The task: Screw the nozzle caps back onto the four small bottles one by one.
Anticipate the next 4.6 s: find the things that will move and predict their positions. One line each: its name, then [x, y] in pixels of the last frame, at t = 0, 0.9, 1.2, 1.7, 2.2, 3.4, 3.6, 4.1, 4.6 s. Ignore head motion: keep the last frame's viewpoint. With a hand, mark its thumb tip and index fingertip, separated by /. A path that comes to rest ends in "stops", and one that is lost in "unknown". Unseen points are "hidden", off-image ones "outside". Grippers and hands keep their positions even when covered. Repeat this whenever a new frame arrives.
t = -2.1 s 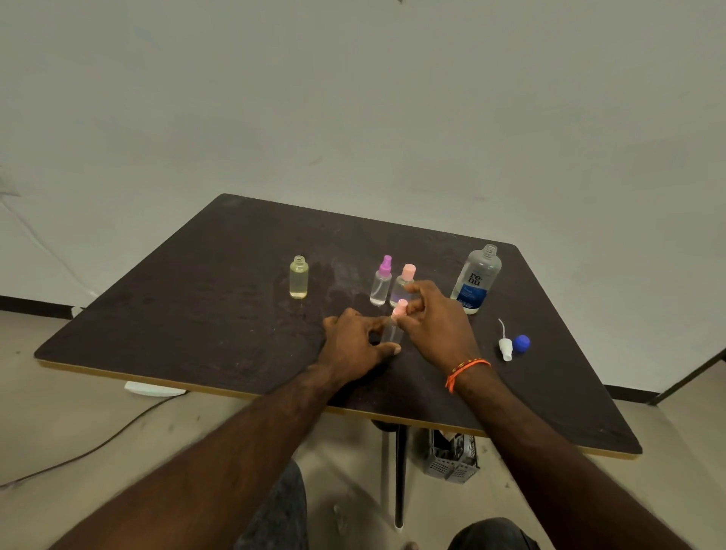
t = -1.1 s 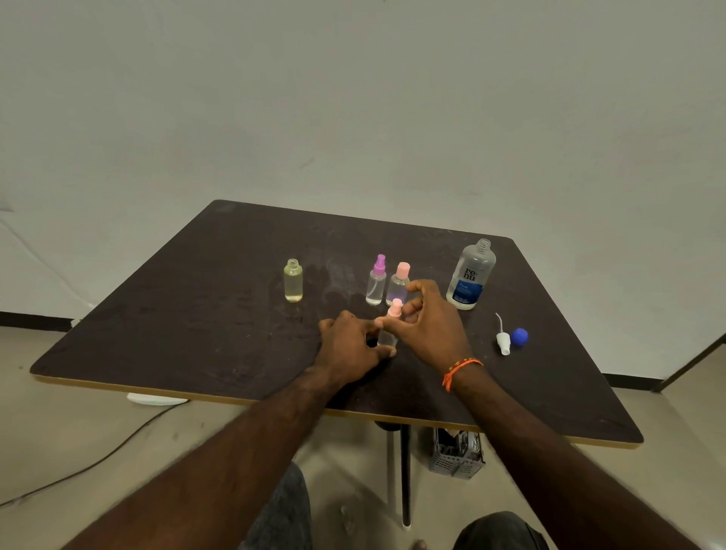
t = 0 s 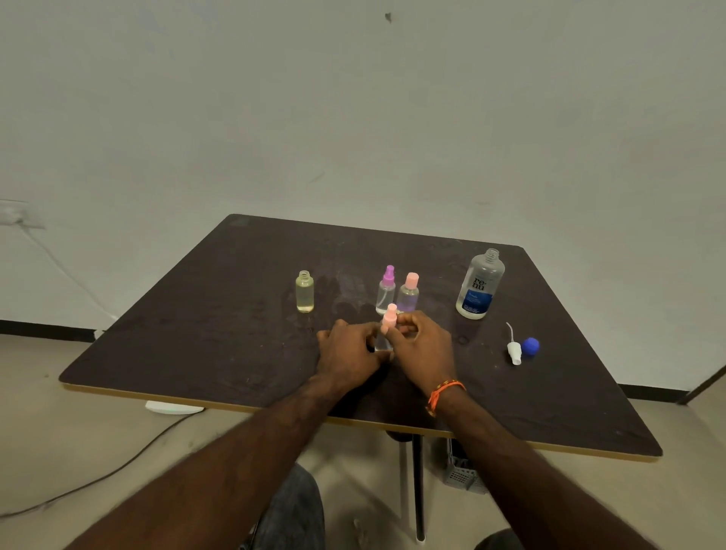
small clear spray bottle with peach top: [383, 340] [367, 294] stops
peach spray nozzle cap: [390, 315] [371, 275] stops
small yellowish bottle: [304, 295] [304, 295] [304, 295] [310, 292] [388, 338] [407, 344] stops
white spray nozzle cap: [514, 352] [514, 352] [514, 352] [514, 352] [514, 352] [485, 284] [446, 294] [417, 320] [412, 322]
left hand: [390, 345]/[382, 332] [370, 300]/[360, 291] [339, 297]/[323, 283] [322, 290]/[308, 284] [406, 344]/[392, 340] [423, 351]/[410, 334] [420, 349]/[409, 332] [418, 350]/[410, 333] [416, 353]/[407, 343]
right hand: [382, 325]/[391, 321] [383, 327]/[376, 302] [404, 337]/[391, 314] [399, 351]/[387, 331] [420, 370]/[408, 354] [474, 291]/[472, 287] [439, 302]/[437, 296] [418, 326]/[409, 317] [393, 332]/[414, 311]

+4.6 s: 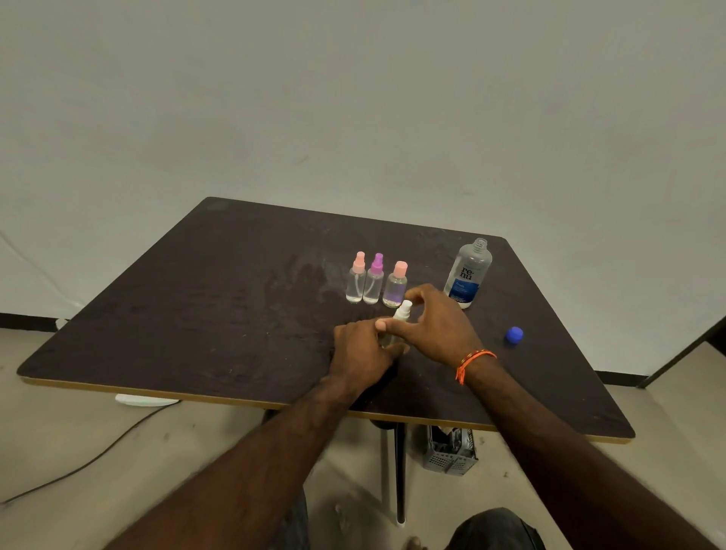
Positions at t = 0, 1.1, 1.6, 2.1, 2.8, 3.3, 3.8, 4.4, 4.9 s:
small yellowish bottle: [394, 336] [396, 335] [396, 335] [395, 335] [395, 334] [391, 337] [335, 310] [327, 278] [327, 280]
white spray nozzle cap: [403, 311] [402, 312] [402, 312] [402, 312] [402, 312] [397, 313] [338, 288] [329, 257] [329, 256]
left hand: [405, 342]/[396, 333] [410, 344]/[399, 329] [408, 344]/[397, 328] [408, 344]/[396, 331] [408, 344]/[395, 334] [399, 346]/[387, 343] [341, 319]/[328, 304] [328, 286]/[322, 282] [323, 309]/[309, 268]
right hand: [383, 321]/[404, 299] [409, 313]/[406, 278] [406, 315]/[410, 279] [407, 316]/[402, 284] [406, 317]/[409, 289] [394, 332]/[404, 310] [350, 315]/[347, 304] [337, 298]/[336, 277] [385, 314]/[372, 298]

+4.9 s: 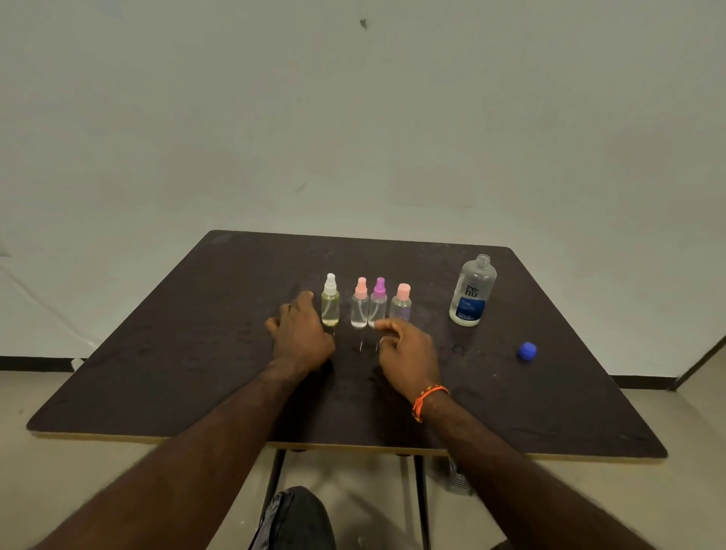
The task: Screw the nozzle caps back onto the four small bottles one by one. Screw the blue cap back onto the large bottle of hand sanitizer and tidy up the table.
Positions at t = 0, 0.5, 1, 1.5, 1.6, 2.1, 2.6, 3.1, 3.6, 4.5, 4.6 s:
large clear bottle with blue label: [472, 293] [472, 293] [475, 291] [468, 317] [462, 327] [430, 345] stops
blue bottle cap: [528, 350] [528, 350] [528, 350] [528, 350] [528, 350] [528, 350] [526, 348] [505, 365] [441, 300] stops
left hand: [327, 338]/[311, 297] [450, 347]/[436, 299] [482, 310]/[466, 279] [475, 341]/[458, 305] [469, 353]/[454, 314] [434, 374]/[425, 328] [432, 374]/[422, 330] [433, 376]/[421, 334] [458, 348]/[432, 318] stops
right hand: [390, 341]/[376, 324] [497, 330]/[498, 309] [487, 306]/[486, 277] [482, 330]/[480, 306] [475, 341]/[475, 316] [452, 368]/[448, 332] [531, 356]/[522, 342] [502, 368]/[498, 360] [446, 302]/[438, 288] [444, 307]/[428, 292] [435, 305]/[432, 295]

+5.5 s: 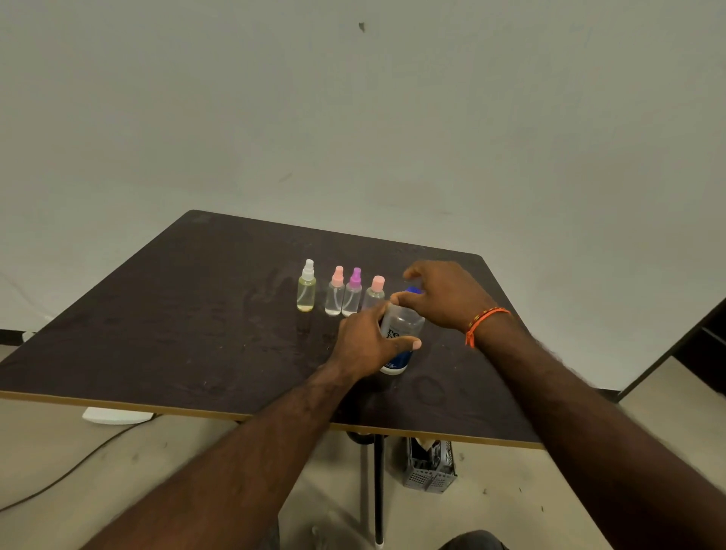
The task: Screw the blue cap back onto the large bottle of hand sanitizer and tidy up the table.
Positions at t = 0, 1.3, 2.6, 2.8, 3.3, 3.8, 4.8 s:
large clear bottle with blue label: [400, 335] [399, 335] [400, 335] [401, 334] [399, 334] [400, 335] [468, 313]
blue bottle cap: [414, 291] hidden [411, 294] [412, 293] [411, 295] [411, 296] [483, 280]
left hand: [421, 339]/[401, 307] [419, 341]/[398, 308] [417, 344]/[400, 313] [418, 345]/[399, 313] [417, 348]/[398, 317] [406, 363]/[398, 328] [467, 340]/[461, 315]
right hand: [395, 296]/[408, 287] [395, 299]/[410, 299] [396, 303]/[406, 284] [398, 299]/[408, 288] [407, 305]/[409, 277] [399, 338]/[410, 310] [471, 328]/[483, 305]

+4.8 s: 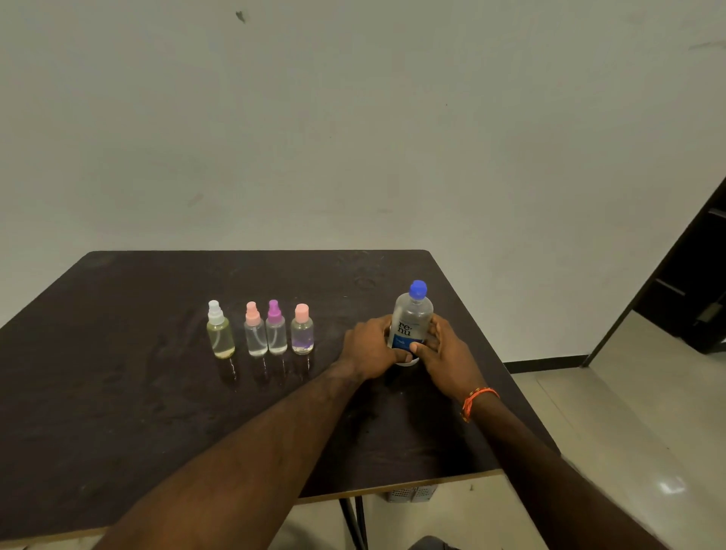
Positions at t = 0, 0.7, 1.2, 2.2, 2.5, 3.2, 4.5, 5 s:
small clear spray bottle with peach top: [255, 337] [255, 337] [255, 337] [245, 337] [240, 330] [208, 281] [203, 258] [204, 259]
peach spray nozzle cap: [252, 312] [252, 312] [252, 312] [241, 314] [236, 306] [203, 259] [198, 238] [199, 239]
small yellowish bottle: [220, 338] [220, 338] [220, 338] [224, 340] [220, 333] [191, 284] [186, 260] [188, 262]
white spray nozzle cap: [216, 311] [216, 311] [216, 311] [218, 316] [214, 308] [186, 262] [181, 239] [182, 239]
small spray bottle with purple nozzle: [276, 330] [276, 330] [276, 330] [263, 328] [258, 320] [223, 272] [217, 250] [219, 252]
small bottle with pink cap and purple label: [302, 330] [302, 330] [302, 330] [283, 328] [278, 320] [240, 273] [233, 252] [235, 254]
left hand: [412, 358]/[404, 329] [308, 369]/[305, 349] [238, 356]/[194, 315] [243, 349]/[242, 329] [235, 340]/[237, 325] [206, 289]/[207, 274] [204, 276]/[185, 249] [201, 329]/[182, 309]
right hand: [413, 345]/[424, 315] [336, 365]/[342, 325] [296, 355]/[323, 309] [268, 347]/[279, 319] [262, 337]/[265, 318] [225, 284]/[230, 273] [225, 277]/[246, 244] [251, 313]/[267, 282]

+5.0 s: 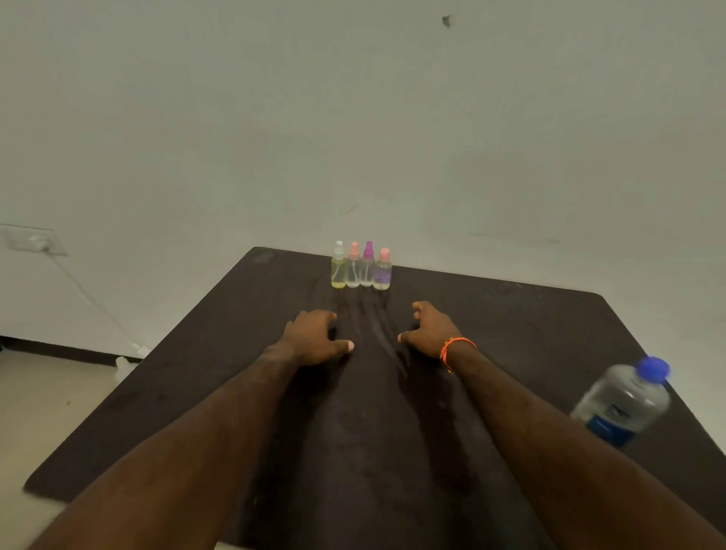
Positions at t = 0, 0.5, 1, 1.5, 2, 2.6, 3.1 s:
large clear bottle with blue label: [618, 406] [618, 406] [618, 406] [615, 408] [605, 410] [578, 306] [566, 295]
blue bottle cap: [652, 370] [652, 370] [652, 370] [635, 362] [628, 362] [592, 260] [581, 262]
left hand: [353, 348]/[333, 321] [408, 440]/[387, 371] [579, 461]/[536, 364] [617, 440]/[612, 380] [611, 438]/[606, 382] [584, 321]/[577, 294] [548, 328]/[566, 283]
right hand: [401, 341]/[418, 308] [450, 433]/[455, 389] [672, 434]/[700, 384] [625, 461]/[636, 413] [599, 441]/[622, 406] [571, 323]/[594, 301] [558, 310]/[580, 288]

